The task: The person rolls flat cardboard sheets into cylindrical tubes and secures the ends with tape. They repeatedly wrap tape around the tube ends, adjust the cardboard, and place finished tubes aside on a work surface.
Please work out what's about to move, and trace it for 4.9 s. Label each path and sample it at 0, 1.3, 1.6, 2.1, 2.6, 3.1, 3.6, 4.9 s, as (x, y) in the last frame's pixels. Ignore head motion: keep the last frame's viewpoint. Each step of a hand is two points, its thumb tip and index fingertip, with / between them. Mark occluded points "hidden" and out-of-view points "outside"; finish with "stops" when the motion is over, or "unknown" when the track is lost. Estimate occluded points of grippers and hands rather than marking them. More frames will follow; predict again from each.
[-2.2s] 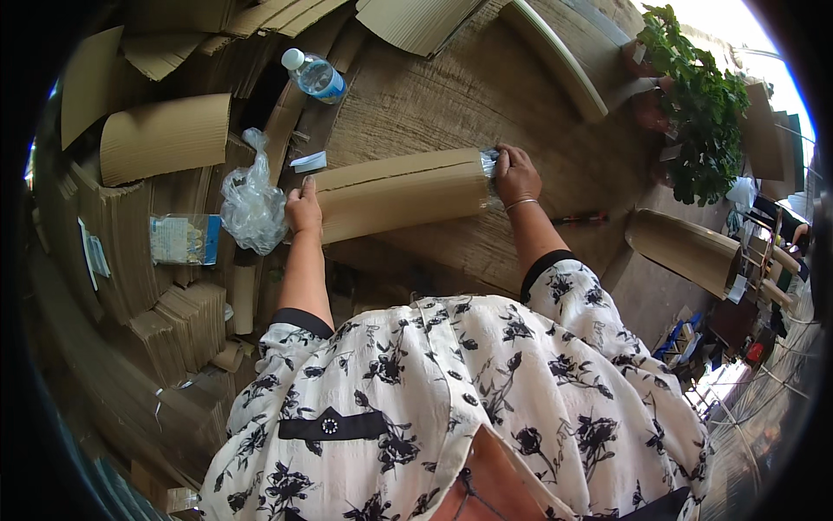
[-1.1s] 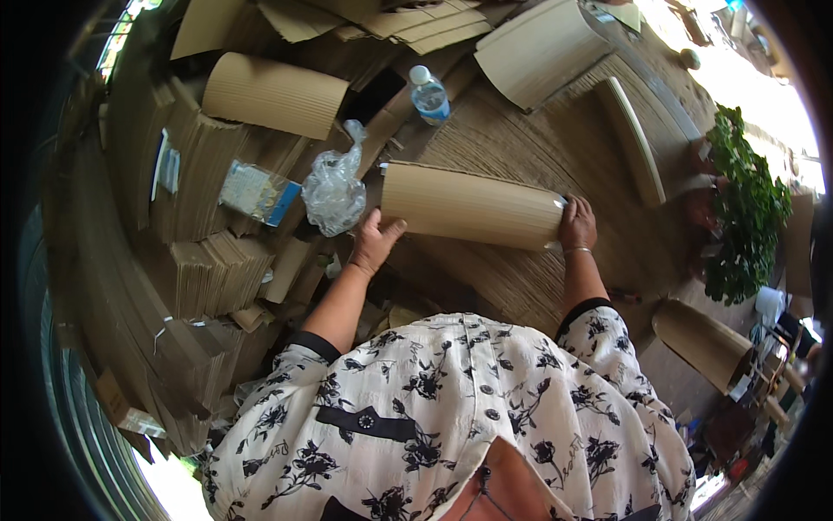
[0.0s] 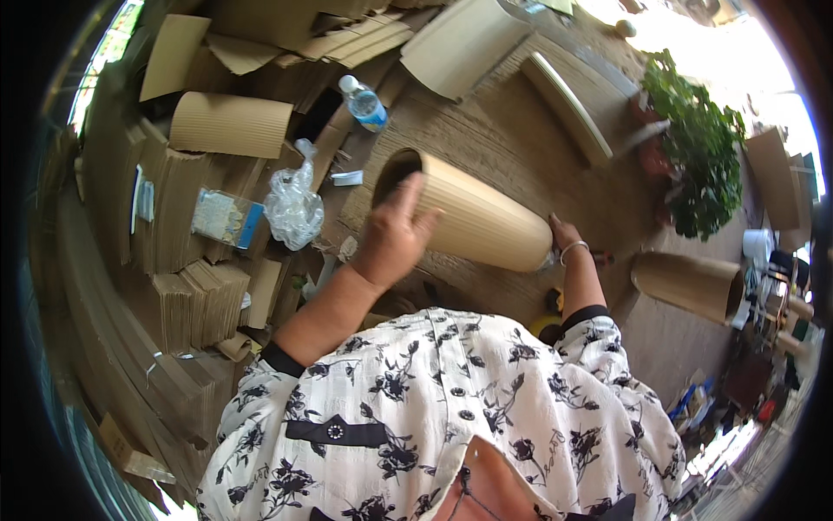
cardboard tube wrapped around a potted plant: (466, 214) (436, 218) (432, 207) (446, 203) (445, 195) (446, 191) (507, 191) (594, 201)
left hand: (441, 211)/(423, 175) (360, 178)/(355, 187) (347, 172)/(345, 182) (369, 181)/(368, 196) (370, 166)/(367, 178) (367, 165)/(365, 178) (466, 246)/(462, 210) (595, 165)/(592, 129)
right hand: (545, 217)/(550, 227) (519, 210)/(525, 203) (522, 188)/(523, 191) (534, 185)/(538, 192) (532, 195)/(534, 187) (542, 183)/(540, 182) (582, 201)/(584, 199) (622, 212)/(625, 189)

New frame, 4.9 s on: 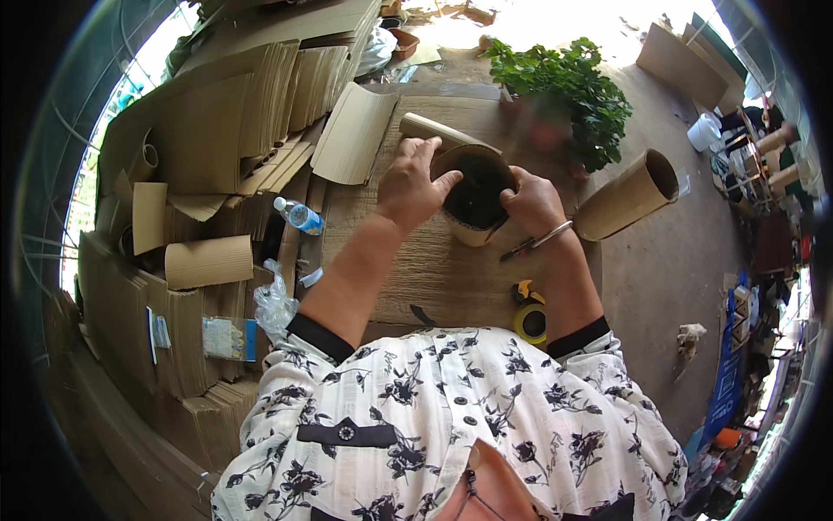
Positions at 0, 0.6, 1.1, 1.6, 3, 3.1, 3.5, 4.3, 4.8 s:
cardboard tube wrapped around a potted plant: (475, 198) (476, 243) (457, 278) (450, 278) (455, 278) (454, 280) (454, 278) (365, 283) (355, 303)
left hand: (452, 171)/(438, 147) (447, 197)/(452, 185) (437, 245)/(438, 233) (433, 248)/(436, 233) (438, 260)/(453, 254) (437, 262)/(452, 258) (437, 265)/(440, 253) (296, 281)/(290, 282) (342, 320)/(323, 285)
right hand: (507, 191)/(504, 172) (521, 228)/(514, 205) (489, 254)/(484, 236) (472, 259)/(473, 250) (476, 262)/(468, 245) (471, 262)/(467, 247) (478, 243)/(465, 230) (467, 261)/(461, 251) (425, 310)/(431, 300)

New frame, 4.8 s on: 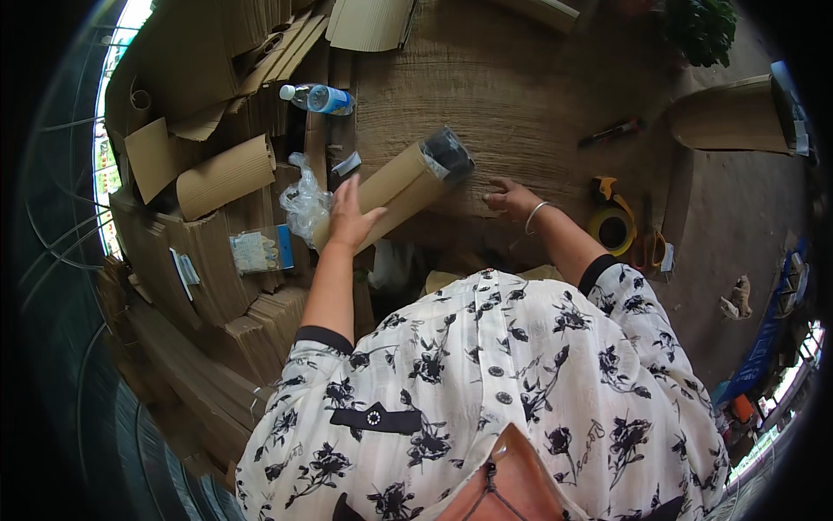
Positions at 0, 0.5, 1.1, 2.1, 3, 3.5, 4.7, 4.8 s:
cardboard tube wrapped around a potted plant: (397, 189) (411, 183) (464, 198) (497, 207) (462, 212) (462, 212) (470, 215) (471, 219)
yellow tape dispenser with tape roll: (610, 220) (610, 220) (607, 230) (523, 252) (526, 276) (530, 269) (540, 266) (545, 271)
left hand: (382, 212)/(355, 174) (428, 188)/(412, 129) (502, 207)/(497, 145) (508, 215)/(506, 219) (493, 164)/(489, 168) (492, 132)/(488, 136) (500, 201)/(498, 131) (501, 202)/(501, 134)
right hand: (482, 198)/(489, 183) (462, 153)/(465, 146) (610, 241)/(630, 209) (530, 280)/(543, 245) (523, 294)/(530, 272) (525, 299)/(542, 264) (534, 293)/(545, 255) (539, 300)/(550, 265)

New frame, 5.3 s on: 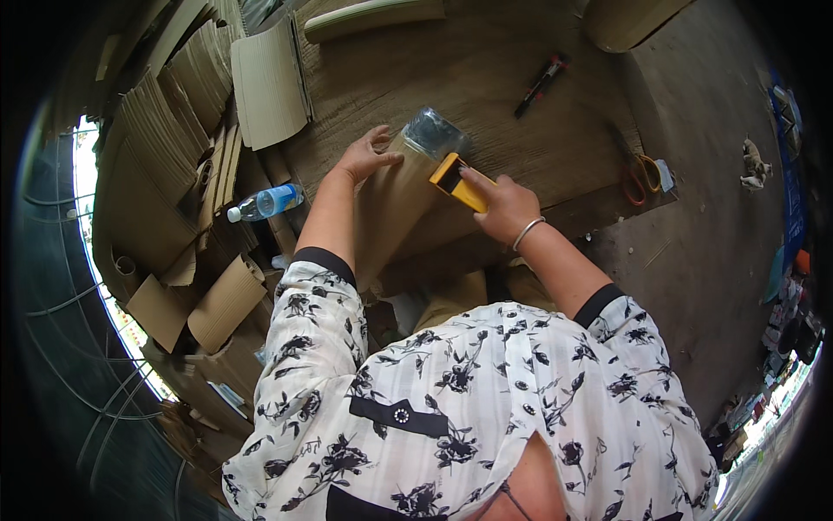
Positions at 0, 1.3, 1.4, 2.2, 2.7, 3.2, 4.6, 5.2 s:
cardboard tube wrapped around a potted plant: (394, 202) (421, 222) (420, 220) (394, 197) (351, 176) (348, 166) (403, 203) (408, 200)
yellow tape dispenser with tape roll: (462, 184) (505, 216) (503, 219) (478, 190) (408, 148) (422, 147) (508, 211) (532, 203)
left hand: (401, 159)/(387, 128) (442, 187)/(446, 152) (447, 194)/(445, 147) (406, 172)/(388, 130) (387, 154)/(353, 113) (368, 147)/(349, 106) (419, 179)/(405, 129) (443, 184)/(425, 132)
right hand: (481, 214)/(466, 176) (516, 244)/(506, 203) (514, 248)/(507, 207) (494, 217)/(480, 180) (429, 174)/(412, 134) (442, 164)/(423, 135) (524, 241)/(512, 201) (545, 219)/(540, 177)

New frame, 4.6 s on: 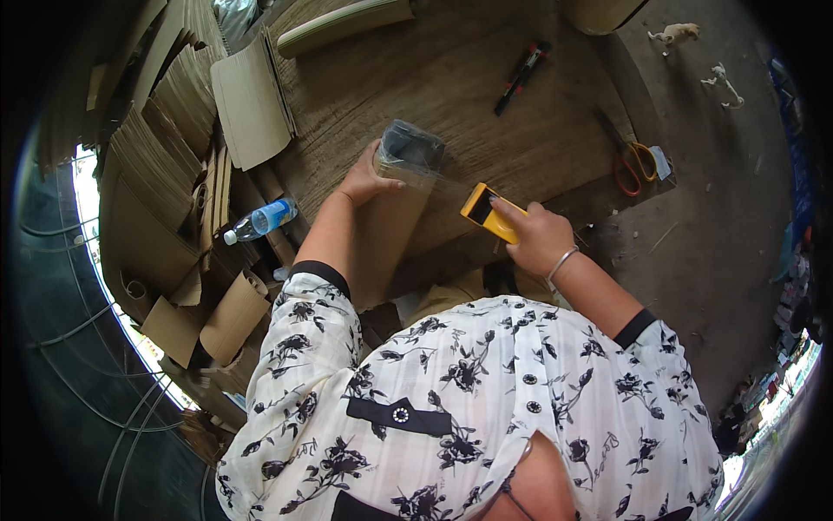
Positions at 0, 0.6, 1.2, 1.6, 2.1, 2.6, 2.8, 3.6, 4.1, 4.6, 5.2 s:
cardboard tube wrapped around a potted plant: (389, 215) (403, 211) (395, 215) (398, 209) (387, 184) (381, 171) (380, 172) (414, 252) (414, 245) (407, 211) (402, 195)
yellow tape dispenser with tape roll: (495, 215) (518, 205) (431, 179) (496, 158) (516, 121) (559, 259) (505, 251) (446, 200) (521, 190) (544, 186) (477, 266)
left hand: (404, 188)/(387, 138) (428, 192)/(407, 139) (439, 225)/(413, 173) (468, 218)/(456, 161) (464, 180)/(442, 122) (454, 152)/(440, 106) (456, 152)/(440, 107) (473, 249)/(434, 223) (477, 250)/(455, 201) (481, 212)/(468, 152) (475, 192)/(465, 140)
right hand: (513, 243)/(498, 204) (532, 221)/(525, 177) (466, 175)/(436, 168) (528, 160)/(496, 148) (519, 119)/(497, 93) (564, 269)/(558, 236) (506, 251)/(490, 224) (461, 194)/(436, 193) (543, 184)/(513, 181) (550, 185)/(537, 157) (476, 261)/(464, 236)

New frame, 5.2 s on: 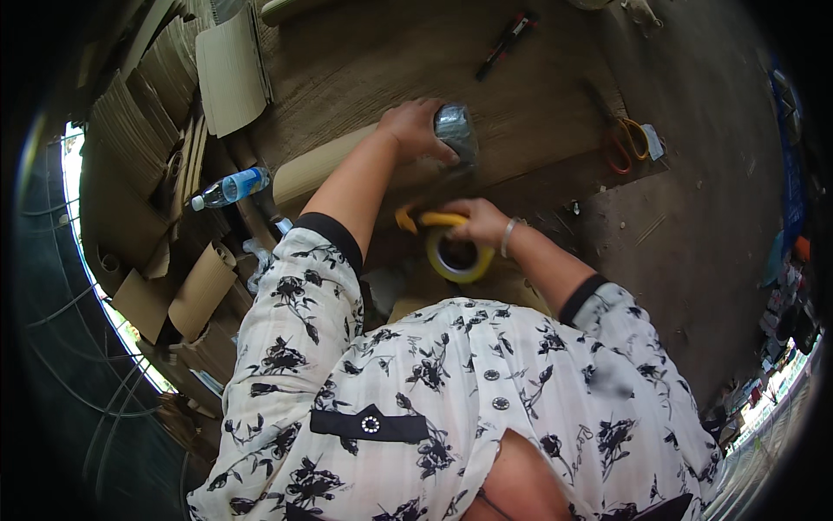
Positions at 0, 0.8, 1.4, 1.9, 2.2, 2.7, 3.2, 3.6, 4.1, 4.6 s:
cardboard tube wrapped around a potted plant: (372, 160) (354, 143) (361, 142) (361, 139) (347, 132) (353, 127) (367, 115) (335, 104) (357, 163) (373, 146)
yellow tape dispenser with tape roll: (450, 240) (362, 249) (515, 251) (542, 254) (564, 257) (564, 240) (572, 244) (552, 205) (571, 140) (536, 134)
left hand: (449, 159)/(442, 107) (432, 111)/(419, 78) (383, 174)/(370, 107) (402, 168)/(398, 111) (360, 155)/(361, 113) (361, 125)/(375, 130) (281, 118)/(271, 124) (283, 52)/(270, 47) (324, 191)/(287, 186) (287, 99)/(284, 73)
right hand: (449, 234)/(438, 208) (344, 236)/(340, 214) (513, 262)/(521, 235) (542, 279)/(554, 247) (561, 282)/(576, 251) (566, 270)/(577, 241) (585, 269)/(588, 248) (554, 238)/(568, 200) (580, 144)/(589, 95) (543, 141)/(543, 93)

